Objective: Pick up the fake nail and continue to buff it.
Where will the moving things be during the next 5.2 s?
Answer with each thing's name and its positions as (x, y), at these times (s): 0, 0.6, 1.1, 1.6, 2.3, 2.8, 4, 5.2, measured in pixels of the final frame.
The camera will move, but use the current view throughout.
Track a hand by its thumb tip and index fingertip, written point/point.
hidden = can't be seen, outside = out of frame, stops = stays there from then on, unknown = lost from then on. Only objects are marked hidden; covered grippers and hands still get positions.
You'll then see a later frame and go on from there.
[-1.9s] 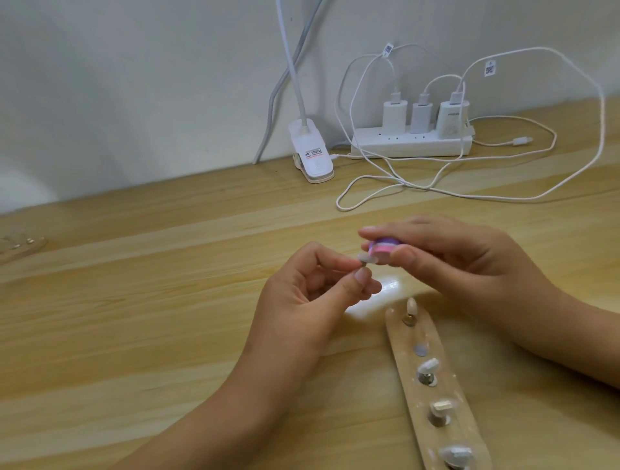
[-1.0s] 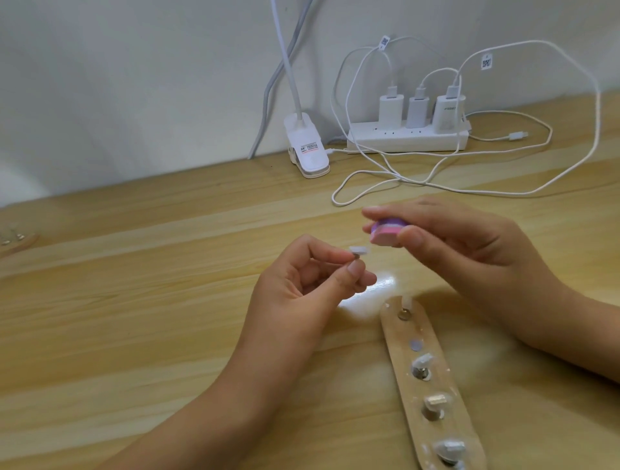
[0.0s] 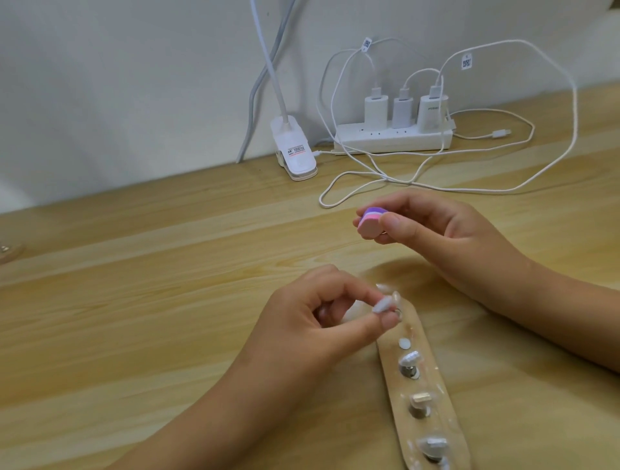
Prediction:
pink and purple nail buffer block: (372, 222) (373, 221) (397, 196) (388, 209) (390, 218) (373, 264) (365, 271) (362, 258)
small white fake nail on metal peg: (384, 306) (421, 332) stops
translucent white fake nail on metal peg: (409, 363) (409, 363) (420, 357) (343, 267) (361, 269) (362, 274) hidden (368, 270)
left hand: (401, 323)/(393, 315) (393, 337)/(398, 334) (435, 376)/(417, 344) (359, 284)/(365, 272) (366, 286)/(378, 283) (368, 285)/(380, 282) (365, 284)/(382, 291) (369, 283)/(336, 259)
right hand: (380, 220)/(361, 213) (382, 218)/(362, 207) (416, 199)/(378, 186) (405, 237)/(364, 188) (389, 204)/(387, 197) (369, 277)/(330, 249) (358, 288)/(359, 253) (364, 253)/(367, 251)

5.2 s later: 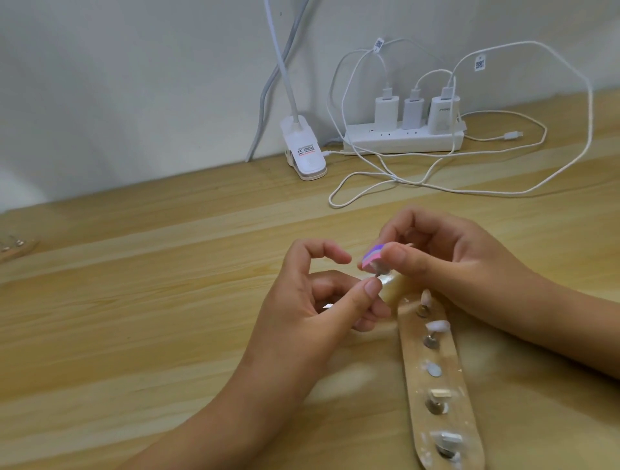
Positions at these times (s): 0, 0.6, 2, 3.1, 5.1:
pink and purple nail buffer block: (375, 258) (382, 236) (388, 234) (384, 244) hidden
translucent white fake nail on metal peg: (381, 270) (376, 268) (368, 269) (368, 269) hidden
left hand: (382, 283)/(348, 259) (378, 281)/(389, 277) (369, 277)/(383, 290) (373, 278)/(384, 291) unknown
right hand: (379, 253)/(380, 251) (386, 247)/(378, 208) (385, 262)/(387, 228) (379, 269)/(368, 216) unknown

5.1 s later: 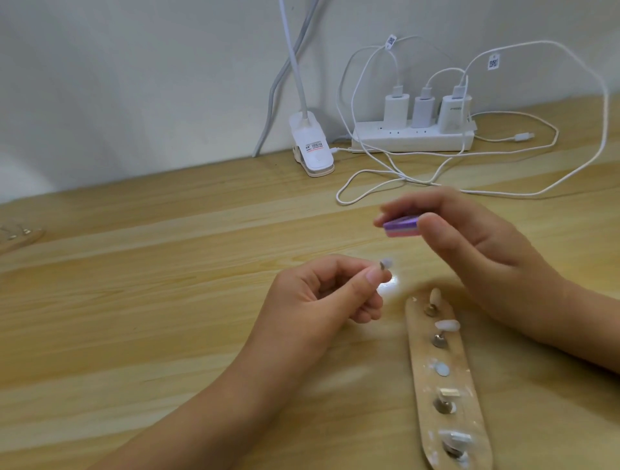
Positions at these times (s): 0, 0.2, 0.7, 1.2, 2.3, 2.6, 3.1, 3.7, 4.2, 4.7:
translucent white fake nail on metal peg: hidden (379, 264) (377, 258) hidden (382, 264) (371, 261) (377, 260) (371, 259) (381, 267) (390, 274)

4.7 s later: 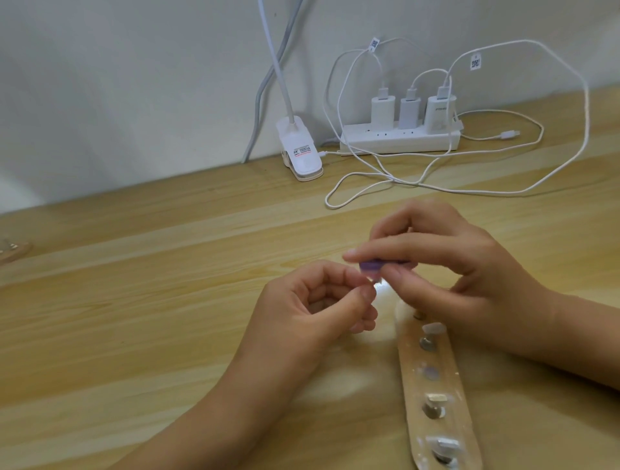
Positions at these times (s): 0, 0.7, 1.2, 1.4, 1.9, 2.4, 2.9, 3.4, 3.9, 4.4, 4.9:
pink and purple nail buffer block: (384, 266) (382, 261) (377, 261) (373, 263) (385, 222) (381, 227) (386, 215) (398, 198) (369, 261) (367, 257) (366, 264)
translucent white fake nail on metal peg: (376, 279) (373, 285) (375, 280) (376, 278) (379, 273) (438, 360) stops
glossy beige fake nail on metal peg: (435, 404) (435, 404) (435, 404) (435, 404) (435, 404) (435, 404) (436, 399) (356, 266) (360, 269) (363, 273) (363, 278)
left hand: (385, 292)/(375, 289) (375, 297)/(375, 297) (360, 279)/(363, 278) (364, 276)/(362, 277) (388, 294)/(379, 290) (419, 352)/(419, 340) (437, 409)/(452, 380) (378, 286)/(390, 273) (374, 287)/(391, 307) (378, 285)/(396, 297) (381, 287)/(396, 298)
right hand: (380, 266)/(347, 257) (377, 269)/(364, 261) (377, 267)/(375, 247) (372, 268)/(374, 248) (385, 236)/(380, 199) (379, 236)/(371, 215) (385, 229)/(378, 184) (403, 207)/(384, 179) (364, 277)/(340, 259) (369, 268)/(347, 240) (374, 268)/(348, 244)

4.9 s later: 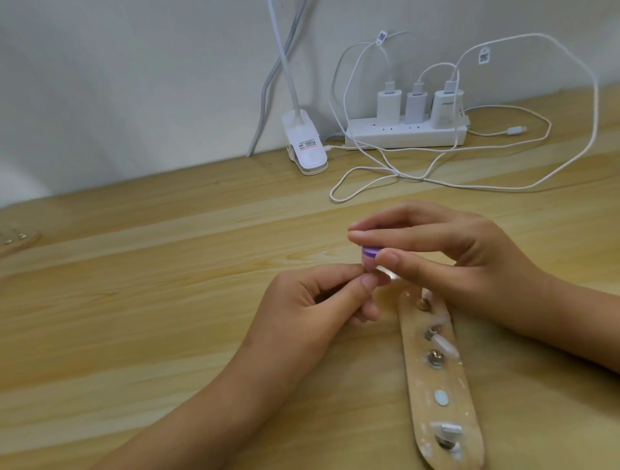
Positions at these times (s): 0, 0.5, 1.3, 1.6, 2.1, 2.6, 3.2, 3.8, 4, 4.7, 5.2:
pink and purple nail buffer block: (372, 256) (368, 256) (378, 262) (373, 253) (375, 248) (378, 248) (374, 254) (372, 250) (382, 241) (378, 253) (378, 247)
left hand: (386, 278)/(401, 290) (383, 279)/(397, 291) (379, 276)/(394, 283) (379, 277)/(391, 279) (382, 280)/(394, 280) (382, 286)/(366, 237) (383, 279)/(363, 224) (380, 283)/(359, 220) (381, 281)/(359, 218) (380, 279)/(356, 210) (375, 279)/(362, 252)
right hand: (380, 260)/(354, 236) (377, 263)/(349, 240) (371, 266)/(355, 246) (383, 252)/(358, 243) (390, 237)/(363, 236) (393, 229)/(367, 239) (387, 255)/(364, 237) (387, 248)/(364, 245) (392, 232)/(370, 236) (384, 247)/(374, 242) (382, 240)/(386, 234)

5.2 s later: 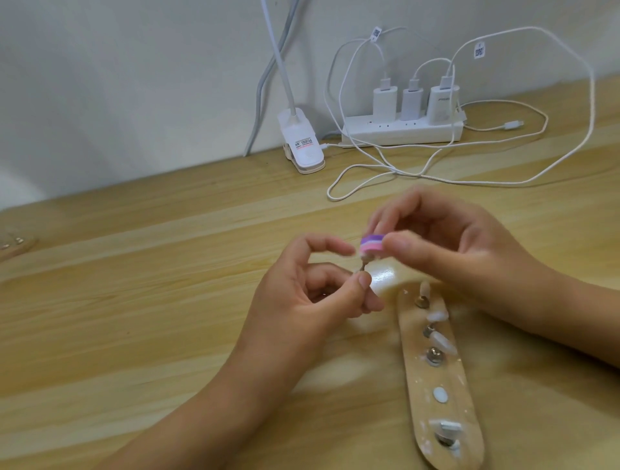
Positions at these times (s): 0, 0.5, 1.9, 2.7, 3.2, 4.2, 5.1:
pink and purple nail buffer block: (374, 245) (377, 248) (369, 257) (377, 245) (385, 221) (383, 225) (381, 233)
left hand: (372, 276)/(359, 250) (372, 282)/(365, 281) (370, 281)/(362, 286) (364, 280)/(353, 281) (365, 276)/(355, 269) (368, 276)/(353, 274) (364, 267)/(372, 256)
right hand: (378, 238)/(383, 232) (376, 235)/(391, 242) (373, 245)/(385, 249) (384, 246)/(386, 240) (378, 235)/(388, 218) (386, 221)/(378, 221) (391, 223)/(368, 221)

